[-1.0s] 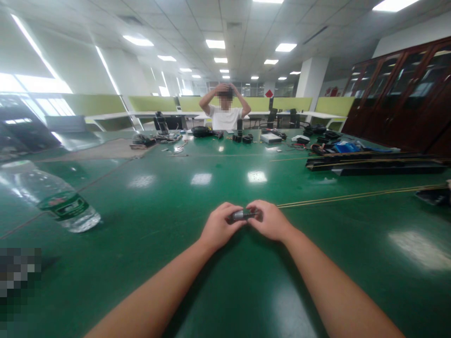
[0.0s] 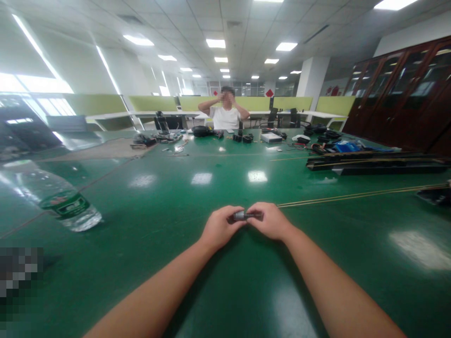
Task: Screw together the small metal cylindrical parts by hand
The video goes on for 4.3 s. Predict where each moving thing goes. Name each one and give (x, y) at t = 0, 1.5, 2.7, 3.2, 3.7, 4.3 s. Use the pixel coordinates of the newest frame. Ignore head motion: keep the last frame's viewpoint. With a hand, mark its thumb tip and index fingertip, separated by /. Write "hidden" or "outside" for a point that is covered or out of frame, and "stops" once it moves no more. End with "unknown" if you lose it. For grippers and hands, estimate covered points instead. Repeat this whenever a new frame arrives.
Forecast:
small metal cylindrical part with shaft: (240, 216) (238, 213) (157, 233) (117, 260) (34, 316) (34, 316)
left hand: (246, 222)/(245, 212) (242, 220)/(242, 208) (166, 239)/(163, 229) unknown
right hand: (250, 220)/(246, 217) (254, 217)/(253, 214) (258, 216)/(259, 217) (258, 219)/(257, 218) (258, 218)/(258, 217) (261, 218)/(262, 222)

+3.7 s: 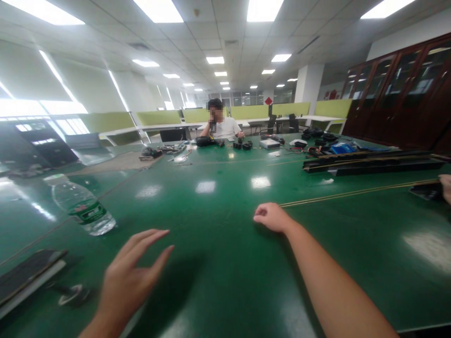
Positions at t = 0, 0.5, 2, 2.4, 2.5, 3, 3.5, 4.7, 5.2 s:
small metal cylindrical part with shaft: (72, 296) (72, 296) hidden hidden hidden (148, 228) (238, 212) (239, 215) (239, 218)
left hand: (183, 249)/(183, 233) (256, 222)/(264, 217) unknown
right hand: (256, 219)/(256, 218) (258, 219)/(259, 222) (253, 217)/(257, 219) (253, 218)/(257, 219) (253, 219)/(257, 219) (253, 220)/(257, 221) (253, 229)/(252, 227) (256, 224)/(251, 219) (252, 224)/(247, 218)

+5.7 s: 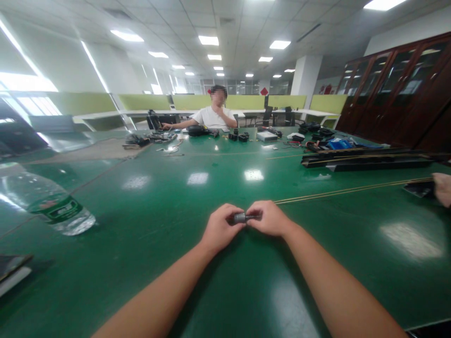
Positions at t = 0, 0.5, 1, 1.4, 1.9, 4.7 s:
left hand: (244, 223)/(244, 215) (243, 224)/(243, 215) (242, 223)/(243, 214) (242, 223)/(243, 213) (241, 222)/(242, 212) (260, 220)/(268, 214)
right hand: (250, 222)/(246, 219) (250, 221)/(247, 219) (251, 221)/(249, 219) (253, 219)/(251, 218) (255, 218)/(252, 217) (259, 216)/(259, 217)

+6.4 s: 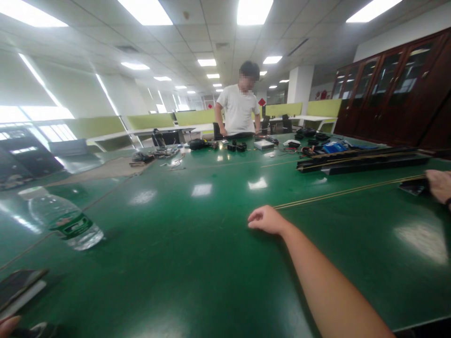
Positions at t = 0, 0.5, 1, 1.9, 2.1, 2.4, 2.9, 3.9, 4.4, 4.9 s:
small metal cylindrical part with shaft: (42, 330) (98, 282) (135, 250) (234, 220) stops
right hand: (250, 227)/(248, 223) (250, 228)/(249, 223) (249, 228)/(248, 224) (243, 231)/(240, 223) (244, 229)/(241, 221) (246, 226)/(243, 219) (247, 224)/(244, 214) (248, 223)/(245, 220) (249, 222)/(247, 220) (251, 220)/(249, 218)

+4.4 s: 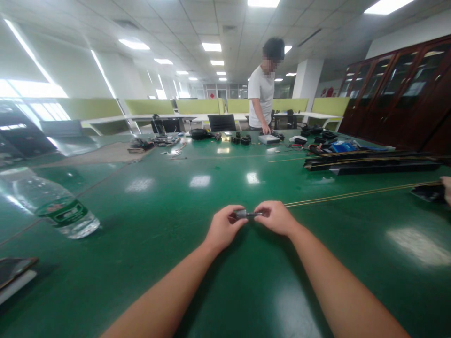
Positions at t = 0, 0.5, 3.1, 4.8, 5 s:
left hand: (246, 219)/(245, 209) (245, 219)/(244, 209) (182, 242)/(180, 226) unknown

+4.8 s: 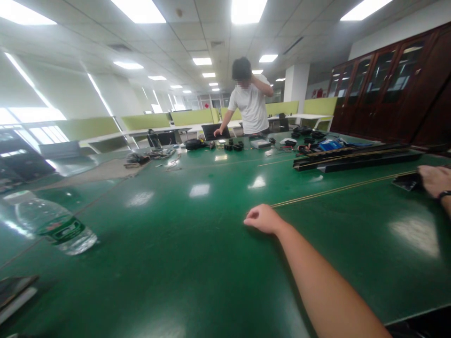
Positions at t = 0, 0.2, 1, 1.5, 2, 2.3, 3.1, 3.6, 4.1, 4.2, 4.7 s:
small metal cylindrical part with shaft: hidden hidden hidden (224, 228) (229, 238) (229, 232) (227, 234) (227, 230) (224, 231) (223, 231) (227, 231)
right hand: (246, 223)/(247, 222) (246, 223)/(247, 223) (236, 231)/(243, 234) (241, 247)/(242, 243) (238, 254)/(243, 249) (238, 255)/(244, 250) (239, 256)/(241, 249) (241, 241)/(242, 236) (239, 241)/(243, 234) (238, 241)/(243, 234) (241, 234)/(235, 222)

